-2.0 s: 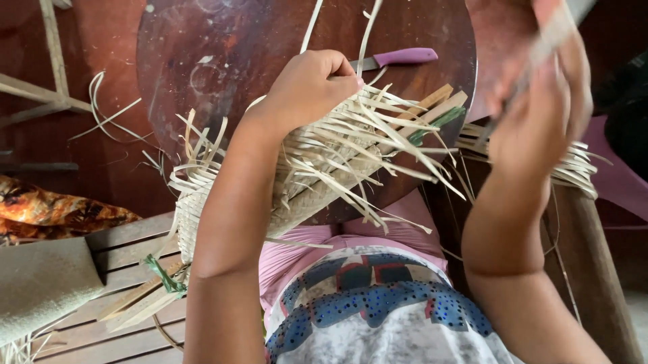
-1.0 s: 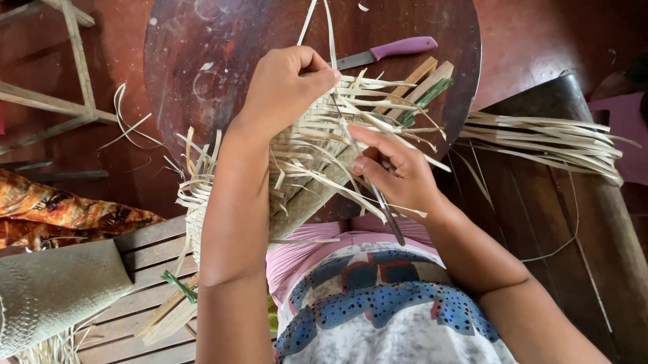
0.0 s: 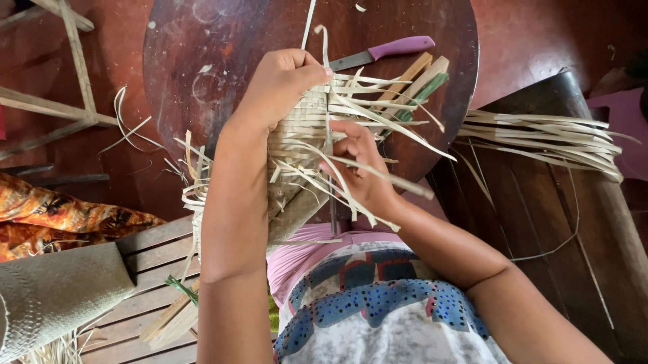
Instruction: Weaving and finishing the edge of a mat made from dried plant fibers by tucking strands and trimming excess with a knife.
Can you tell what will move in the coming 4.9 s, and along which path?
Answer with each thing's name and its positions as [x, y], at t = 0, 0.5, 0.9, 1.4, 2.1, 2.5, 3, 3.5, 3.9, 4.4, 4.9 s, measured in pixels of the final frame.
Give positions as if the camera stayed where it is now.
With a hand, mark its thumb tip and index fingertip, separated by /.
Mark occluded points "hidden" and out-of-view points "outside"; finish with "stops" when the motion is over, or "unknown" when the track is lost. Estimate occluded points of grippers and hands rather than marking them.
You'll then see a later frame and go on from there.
woven fiber mat with wooden clamp sticks: [294, 157] [294, 160] [289, 158] [287, 159] [288, 137] [287, 143] [289, 135] [289, 139] [286, 141] [280, 145] [281, 146]
thin metal weaving tool: [330, 162] [332, 156] [333, 146] [335, 141] [339, 116] [341, 120] [338, 115] [343, 112] [341, 114] [339, 118] [340, 121]
pale fiber strand: [325, 45] [324, 45] [341, 27] outside outside outside [352, 10] [350, 48] [345, 54] [346, 56] [350, 66]
left hand: [330, 73]/[317, 86] [330, 76]/[316, 87] [343, 78]/[329, 85] [337, 96]/[338, 71] [342, 91]/[348, 72] [343, 98]/[351, 79] [343, 94]/[351, 75] [344, 94]/[352, 81] [344, 96]/[352, 81] [344, 97]/[350, 83] [346, 99]/[350, 86]
right hand: [322, 164]/[332, 127] [324, 161]/[333, 126] [323, 156]/[340, 129] [407, 104]/[403, 102] outside [356, 11]/[357, 13] [353, 57]/[346, 53] [353, 68]/[355, 42] [349, 73]/[353, 64] [355, 67]/[354, 68] [350, 85]/[360, 74]

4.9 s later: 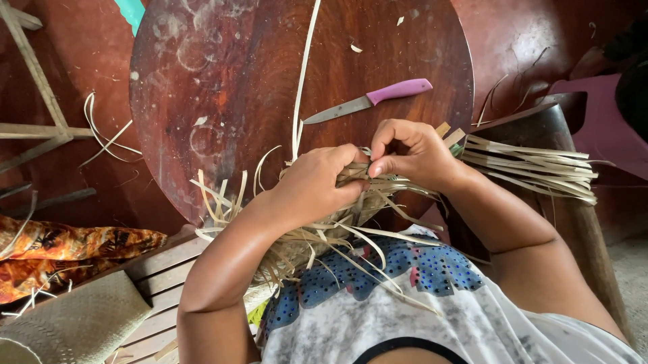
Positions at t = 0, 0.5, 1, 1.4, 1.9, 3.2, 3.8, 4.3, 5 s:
woven fiber mat with wooden clamp sticks: [307, 233] [308, 234] [308, 236] [311, 235] [319, 231] [306, 249] [315, 243] [319, 244] [319, 240]
thin metal weaving tool: [359, 204] [359, 204] [360, 206] [362, 203] [366, 212] [345, 191] stops
pale fiber strand: [364, 151] [366, 150] [367, 151] [360, 125] [365, 126] [323, 119] [322, 120] [329, 116] [324, 123]
left hand: [364, 186]/[365, 166] [366, 185]/[366, 163] [366, 189]/[369, 166] [368, 184]/[368, 164] [376, 181]/[376, 176] [341, 162]/[321, 165] [351, 163]/[333, 173] [348, 174]/[338, 172] [338, 170]/[330, 170]
right hand: [366, 170]/[374, 157] [372, 160]/[381, 150] [372, 177]/[373, 160] [374, 160]/[364, 144] [374, 166]/[365, 146] [339, 197]/[344, 187] [345, 202]/[348, 194] [345, 201]/[347, 182] [348, 206]/[350, 191]

